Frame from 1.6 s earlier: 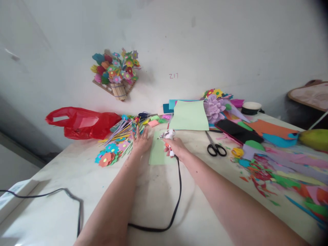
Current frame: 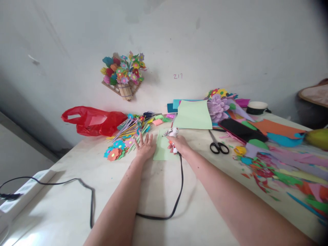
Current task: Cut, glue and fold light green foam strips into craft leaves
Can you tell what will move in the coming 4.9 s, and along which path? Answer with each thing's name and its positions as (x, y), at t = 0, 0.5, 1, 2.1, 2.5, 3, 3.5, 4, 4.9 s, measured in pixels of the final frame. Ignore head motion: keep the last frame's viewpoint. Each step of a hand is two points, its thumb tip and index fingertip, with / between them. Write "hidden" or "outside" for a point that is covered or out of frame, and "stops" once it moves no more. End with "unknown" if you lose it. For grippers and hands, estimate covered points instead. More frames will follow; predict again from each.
left hand: (154, 144)/(152, 135) (156, 145)/(153, 137) (159, 151)/(158, 143) (158, 153)/(158, 147) (155, 153)/(155, 143) (156, 156)/(154, 144) (153, 148)/(155, 144) (154, 145)/(148, 139) (155, 145)/(149, 138)

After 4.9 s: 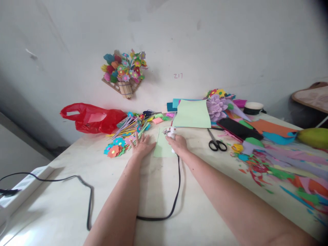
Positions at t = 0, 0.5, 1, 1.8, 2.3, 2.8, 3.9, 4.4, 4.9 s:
folded light green sheet: (163, 143) (163, 143) (163, 143) (163, 143) (163, 145) (164, 150) stops
left hand: (155, 143)/(149, 136) (155, 143)/(151, 136) (155, 140)/(150, 134) (156, 140)/(152, 134) (156, 142)/(154, 143) (156, 141)/(153, 142) (161, 137)/(163, 131) (165, 137)/(165, 130) (155, 138)/(152, 129)

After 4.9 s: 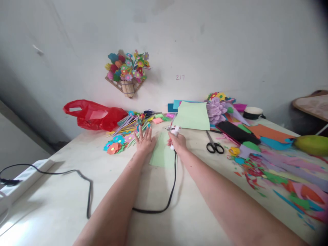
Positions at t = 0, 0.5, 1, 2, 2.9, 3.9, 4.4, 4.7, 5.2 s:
white hot glue gun: (175, 131) (175, 132) (176, 130) (166, 129) (151, 133) (151, 132) (153, 132) (130, 123) (98, 145)
left hand: (155, 138)/(151, 129) (155, 145)/(152, 137) (156, 145)/(152, 136) (165, 146)/(165, 143) (154, 140)/(156, 144) (149, 138)/(147, 137) (149, 136)/(148, 136) (130, 130)/(127, 128) (101, 148)/(97, 153)
right hand: (169, 133)/(169, 137) (168, 133)/(169, 138) (170, 131)/(170, 136) (163, 128)/(159, 135) (161, 148)/(156, 146) (161, 146)/(157, 143) stops

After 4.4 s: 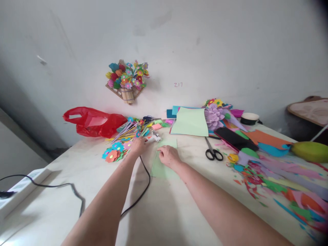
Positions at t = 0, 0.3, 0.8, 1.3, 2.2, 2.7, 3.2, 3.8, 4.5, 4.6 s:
white hot glue gun: (152, 139) (130, 131) (98, 152) stops
folded light green sheet: (165, 159) (164, 158) (165, 158) (165, 158) (169, 159) (167, 153) (152, 134) (158, 132) (166, 134) (169, 135)
left hand: (148, 143)/(147, 142) (129, 137)/(127, 135) (100, 156)/(96, 161) (146, 138)/(145, 142) (162, 150)/(158, 151) (161, 147)/(158, 147) (145, 138)/(145, 138) (158, 138)/(157, 139) (162, 139)/(161, 140) (164, 140)/(163, 141)
right hand: (161, 153)/(157, 151) (162, 153)/(157, 151) (162, 153)/(158, 152) (167, 147)/(165, 141) (169, 146)/(167, 142) (171, 143)/(169, 138) (170, 136)/(170, 144) (163, 144)/(164, 145) (181, 136)/(180, 140) (183, 136)/(183, 140)

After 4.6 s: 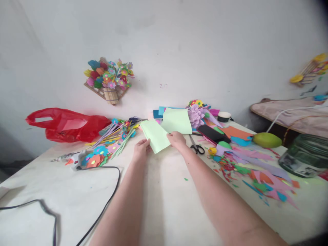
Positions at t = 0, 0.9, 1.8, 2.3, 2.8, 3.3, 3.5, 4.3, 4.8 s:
folded light green sheet: (156, 135) (155, 138) (133, 133) (135, 133) (138, 132) stops
black-handled scissors: (196, 146) hidden (162, 146) (162, 145) (158, 146) stops
left hand: (151, 140)/(150, 141) (150, 140)/(149, 140) (132, 138)/(131, 139) (135, 138)/(133, 138) (137, 138)/(136, 138) stops

